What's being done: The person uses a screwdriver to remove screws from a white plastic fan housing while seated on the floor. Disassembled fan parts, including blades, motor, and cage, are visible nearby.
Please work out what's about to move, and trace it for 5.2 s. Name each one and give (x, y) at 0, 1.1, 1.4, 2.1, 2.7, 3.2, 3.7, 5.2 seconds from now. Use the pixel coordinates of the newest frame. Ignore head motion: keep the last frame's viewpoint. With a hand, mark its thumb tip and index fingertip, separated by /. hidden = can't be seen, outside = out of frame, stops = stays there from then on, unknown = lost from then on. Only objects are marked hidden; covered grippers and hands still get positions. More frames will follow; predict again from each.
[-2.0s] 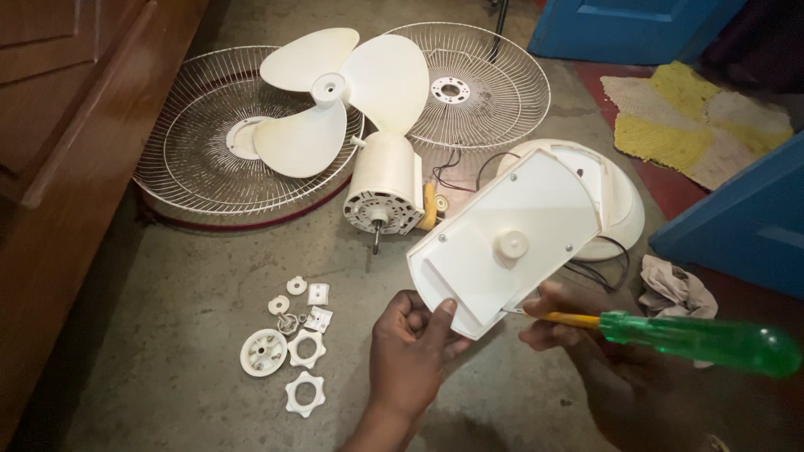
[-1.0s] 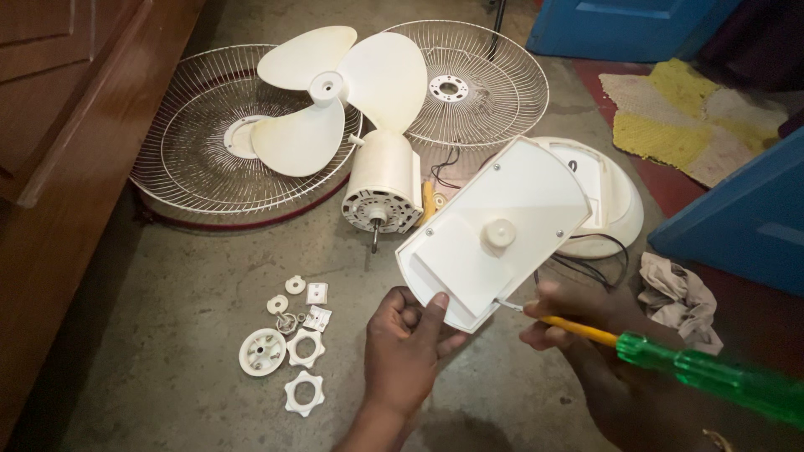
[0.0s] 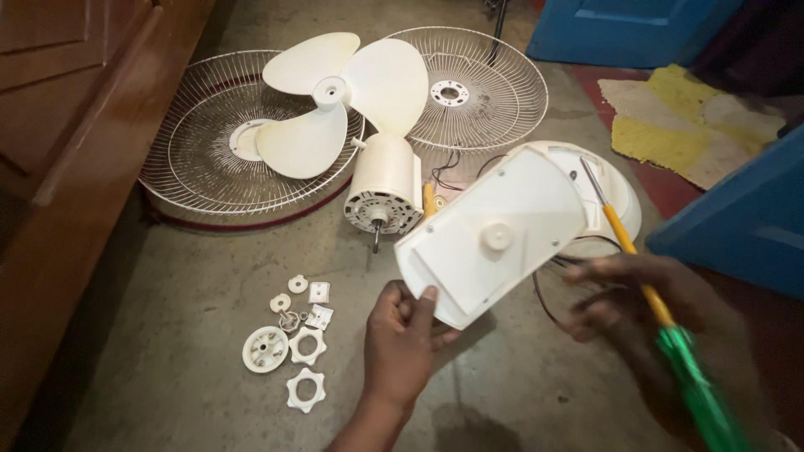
white plastic fan stand housing: (491, 235) (444, 253) (451, 258) (473, 268) (477, 273) (481, 276) (497, 287) (487, 280)
green-handled screwdriver with yellow shaft: (665, 320) (597, 387) (593, 413) (567, 440) (565, 447) (564, 445) (549, 433) (574, 423)
left hand: (432, 286)/(434, 295) (404, 300)/(401, 287) (411, 304)/(406, 287) (436, 310)/(422, 291) (439, 313)/(422, 291) (443, 315)/(428, 294) (457, 326)/(439, 302) (449, 324)/(433, 304)
right hand: (600, 310)/(598, 272) (588, 422)/(589, 380) outside/(628, 421) outside outside outside outside outside/(604, 442)

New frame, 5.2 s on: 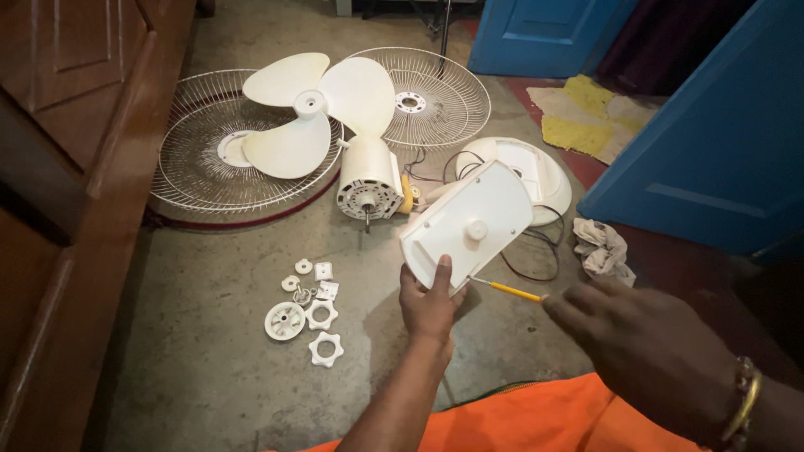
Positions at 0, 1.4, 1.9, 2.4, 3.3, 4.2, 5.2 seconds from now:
green-handled screwdriver with yellow shaft: (540, 299) (543, 308) (525, 301) (536, 303) (582, 234) (581, 233) (579, 228)
right hand: (584, 337)/(560, 307) (548, 307)/(543, 306) (560, 343)/(533, 312) (556, 327)/(549, 316) (594, 262)/(588, 238) stops

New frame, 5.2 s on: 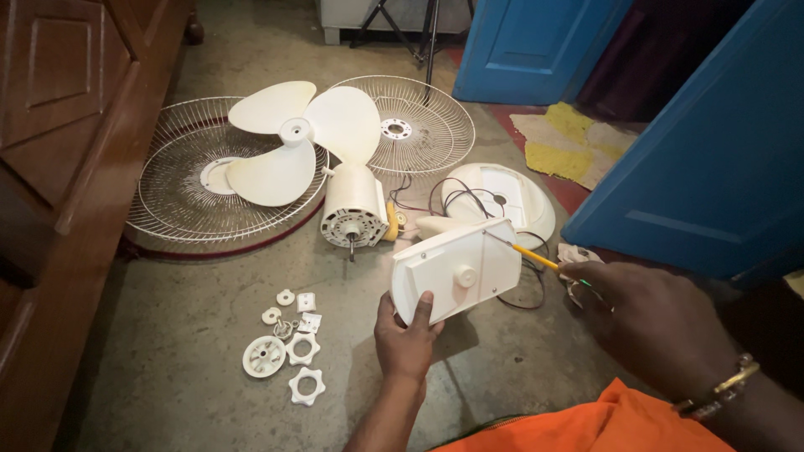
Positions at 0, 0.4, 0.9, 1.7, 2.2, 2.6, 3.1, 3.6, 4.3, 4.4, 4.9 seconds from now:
white plastic fan stand housing: (459, 272) (456, 275) (459, 282) (462, 284) (461, 280) (461, 279) (470, 297) (464, 292) (453, 281) (450, 282) (445, 270)
green-handled screwdriver with yellow shaft: (558, 267) (553, 258) (558, 258) (579, 274) (574, 275) (564, 260) (588, 295) (573, 286) (550, 261) (554, 262) (591, 295)
left hand: (427, 296)/(413, 289) (445, 304)/(411, 281) (445, 308)/(421, 272) (449, 311)/(425, 276) (452, 310)/(429, 276) (451, 306)/(427, 273) (459, 330)/(440, 282) (452, 315)/(433, 281) (437, 298)/(415, 267) (437, 300)/(416, 268) (423, 285)/(409, 263)
right hand: (567, 300)/(566, 283) (575, 291)/(566, 270) (591, 284)/(571, 259) (601, 298)/(598, 279) (575, 278)/(569, 277) (617, 295)/(576, 264) (606, 289)/(598, 297) (622, 315)/(587, 292) (564, 282)/(559, 263) (558, 266)/(559, 265) (610, 320)/(602, 296)

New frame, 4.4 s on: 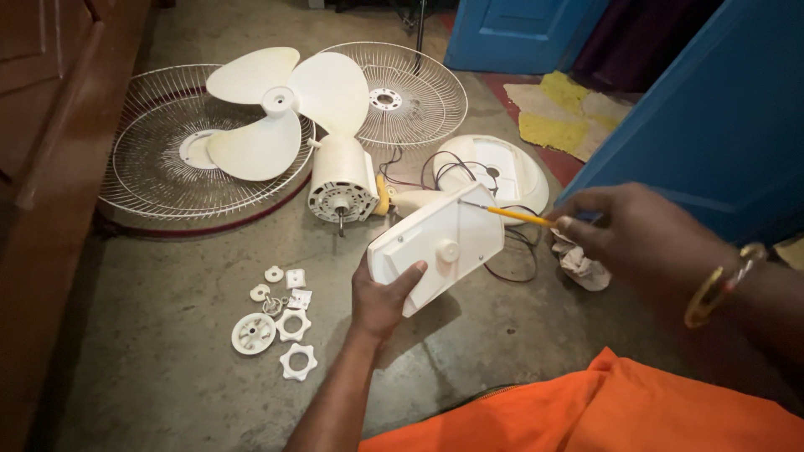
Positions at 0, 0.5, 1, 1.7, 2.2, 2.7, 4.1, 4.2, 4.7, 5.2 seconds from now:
green-handled screwdriver with yellow shaft: (545, 222) (582, 256) (575, 289) (571, 288) (565, 279) (581, 298) (578, 307) (578, 306) (581, 298) (578, 296)
left hand: (425, 264)/(403, 233) (411, 250)/(396, 228) (413, 251)/(396, 227) (414, 250)/(398, 231) (418, 253)/(398, 227) (427, 258)/(409, 240) (427, 260)/(409, 241) (430, 262)/(411, 244) (422, 258)/(404, 235) (420, 258)/(402, 236)
right hand: (549, 226)/(550, 225) (601, 280)/(594, 256) (589, 312)/(591, 295) (581, 309)/(580, 291) (592, 309)/(588, 291) (605, 326)/(617, 311) (589, 311)/(593, 322) (584, 316)/(594, 325) (592, 314)/(596, 306) (600, 326)/(593, 292)

